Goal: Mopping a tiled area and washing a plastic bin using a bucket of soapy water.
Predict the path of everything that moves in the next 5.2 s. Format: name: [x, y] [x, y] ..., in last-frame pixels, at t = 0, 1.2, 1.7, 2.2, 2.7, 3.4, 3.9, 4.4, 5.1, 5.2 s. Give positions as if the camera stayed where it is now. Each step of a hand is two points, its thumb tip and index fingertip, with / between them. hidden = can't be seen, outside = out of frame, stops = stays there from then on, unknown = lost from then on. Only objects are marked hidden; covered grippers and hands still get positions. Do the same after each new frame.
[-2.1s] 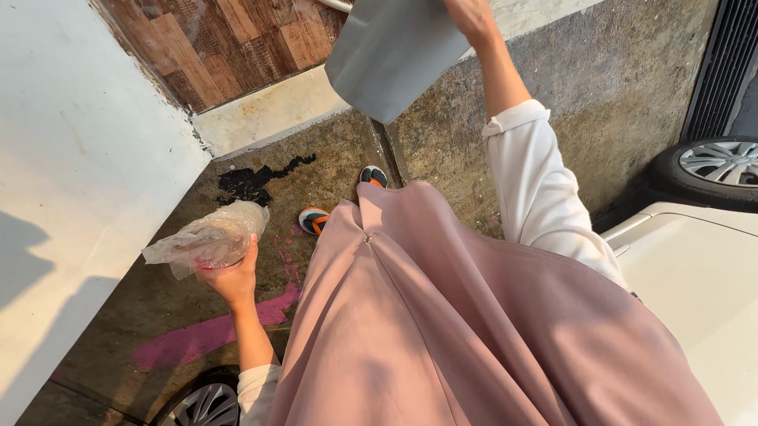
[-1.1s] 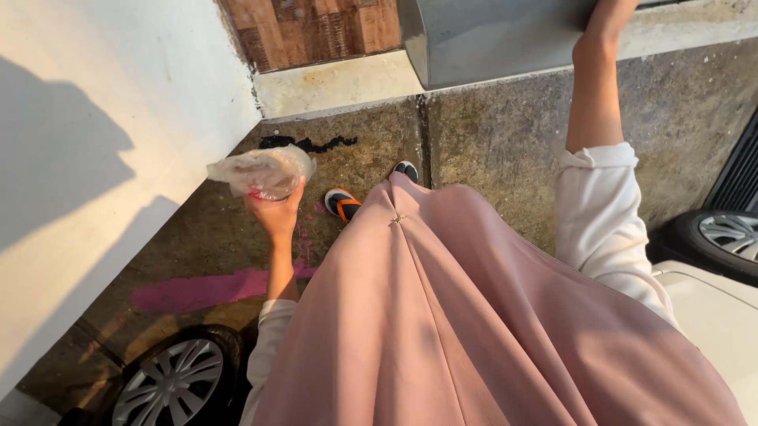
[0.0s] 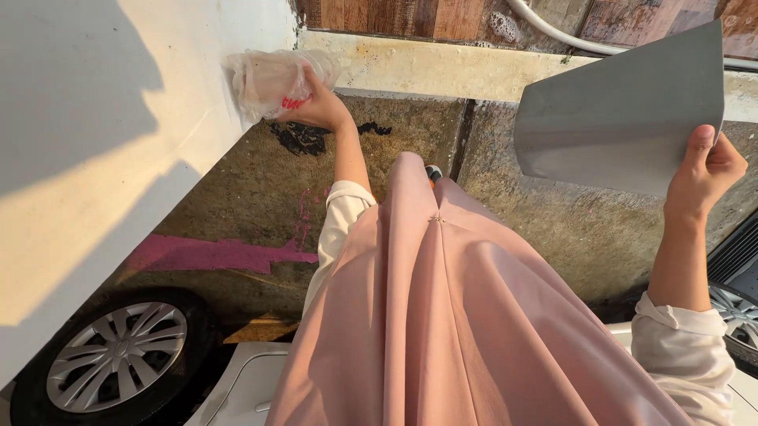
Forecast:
gray plastic bin: [624, 116] [609, 124] [607, 103] [628, 122] [532, 278] outside outside outside outside outside
left hand: [307, 60]/[268, 97] [303, 66]/[283, 86] [310, 65]/[281, 97] [315, 108]/[287, 146] [352, 161]/[327, 141] [78, 372]/[67, 362] outside outside outside outside
right hand: [703, 132]/[680, 156] [690, 136]/[671, 169] [612, 148]/[638, 151] [569, 189]/[603, 196] [477, 363]/[498, 359] outside outside outside outside outside

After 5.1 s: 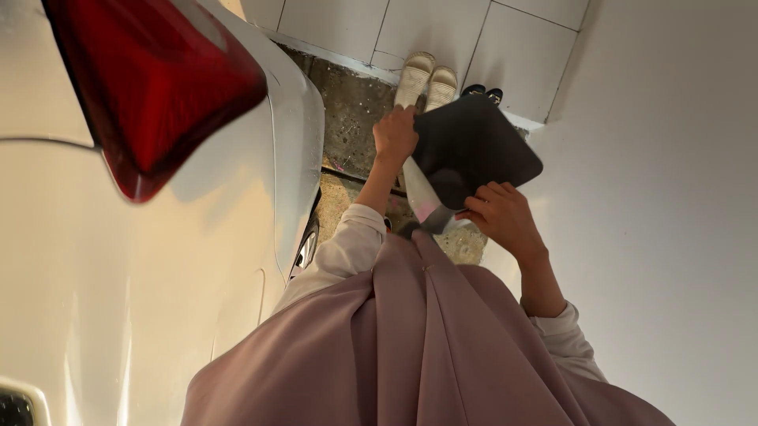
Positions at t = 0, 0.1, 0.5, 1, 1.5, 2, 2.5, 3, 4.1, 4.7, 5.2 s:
gray plastic bin: [470, 156] [486, 113] outside outside outside outside hidden hidden hidden outside outside
left hand: [406, 131]/[410, 119] [412, 95]/[417, 83] outside outside outside outside outside unknown
right hand: [456, 216]/[472, 210] [476, 182]/[493, 174] [535, 26]/[553, 9] outside outside outside unknown

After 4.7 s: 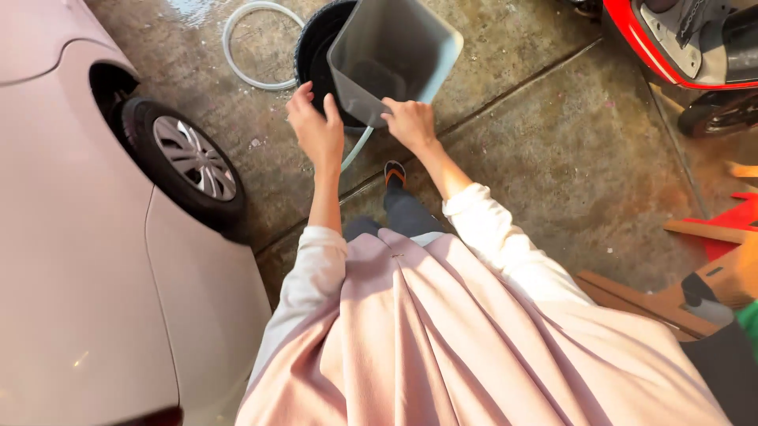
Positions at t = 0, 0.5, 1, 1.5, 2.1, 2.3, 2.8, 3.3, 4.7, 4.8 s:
gray plastic bin: [391, 59] [349, 50] [357, 87] [361, 94] [359, 79] [356, 78] [351, 65] [363, 53] [347, 18] [336, 5]
left hand: [329, 95]/[312, 83] [314, 72]/[297, 57] [317, 82]/[296, 74] [317, 95]/[296, 88] [323, 103]/[304, 97] [325, 101]/[307, 95] [330, 79]/[320, 86] [270, 59]/[255, 56] [325, 64]/[319, 44] [318, 62]/[306, 39]
right hand: [382, 114]/[384, 102] [348, 77]/[347, 62] [359, 81]/[357, 71] [356, 81]/[352, 73] [361, 95]/[359, 90] [367, 101]/[363, 97] [378, 97]/[376, 95] [385, 81]/[383, 79] [375, 41]/[380, 37] [371, 31]/[376, 27]

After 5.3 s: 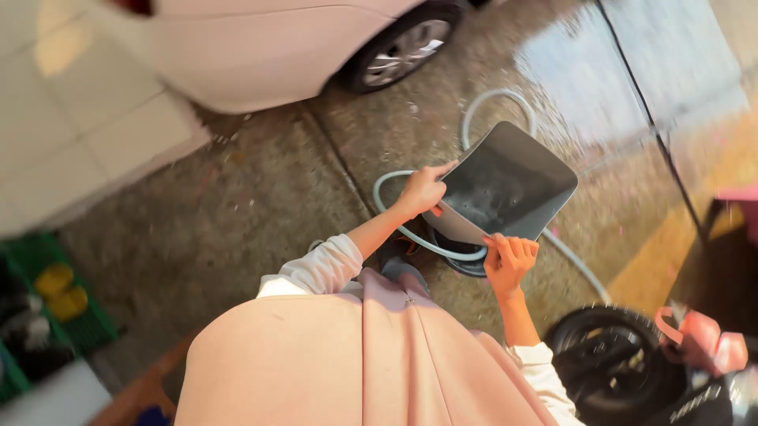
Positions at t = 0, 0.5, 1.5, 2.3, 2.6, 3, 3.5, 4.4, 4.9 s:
gray plastic bin: [503, 187] [273, 166] outside outside outside outside outside outside outside
left hand: [435, 187]/[456, 159] [232, 207]/[234, 173] outside outside outside outside outside outside outside
right hand: [492, 235]/[492, 235] [303, 214]/[295, 216] outside outside outside outside outside outside outside

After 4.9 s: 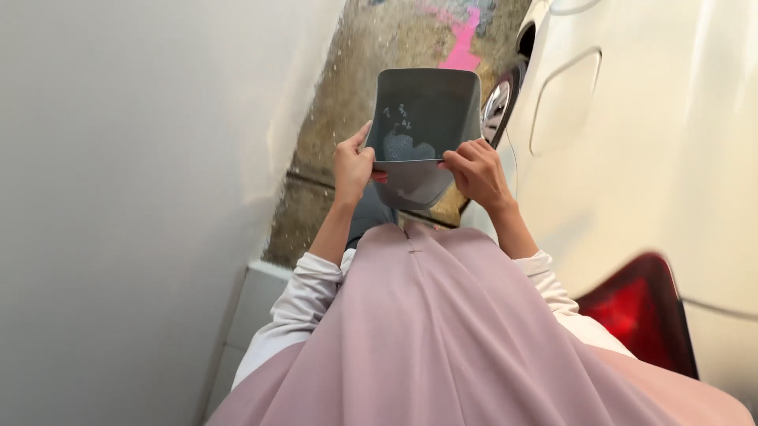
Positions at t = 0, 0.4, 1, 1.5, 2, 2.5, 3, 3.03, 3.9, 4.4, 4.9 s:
gray plastic bin: [426, 130] [470, 12] outside outside outside outside outside outside outside outside outside
left hand: [365, 152]/[369, 115] [415, 28]/outside outside outside outside outside outside outside outside outside outside
right hand: [441, 156]/[447, 155] [479, 49]/[485, 45] outside outside outside outside outside outside outside outside outside

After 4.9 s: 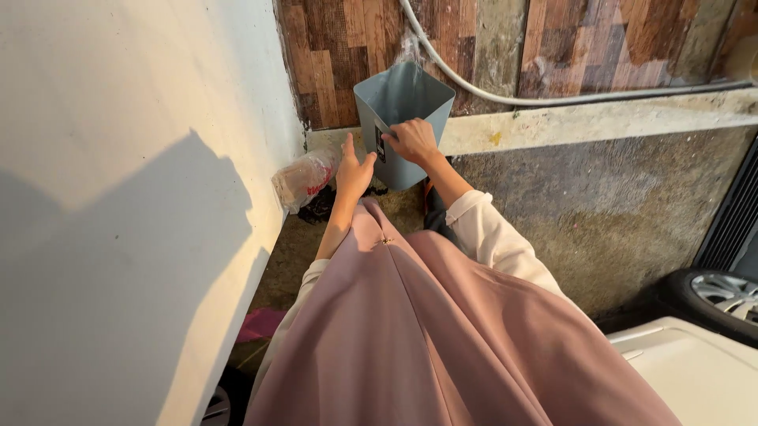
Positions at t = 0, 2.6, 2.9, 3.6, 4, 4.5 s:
gray plastic bin: [404, 118] hidden hidden [425, 137] [343, 360] outside
left hand: [373, 143]/[345, 122] [365, 91]/[335, 92] [361, 102]/[331, 100] [369, 243]/[341, 220] [298, 415]/[281, 382] outside

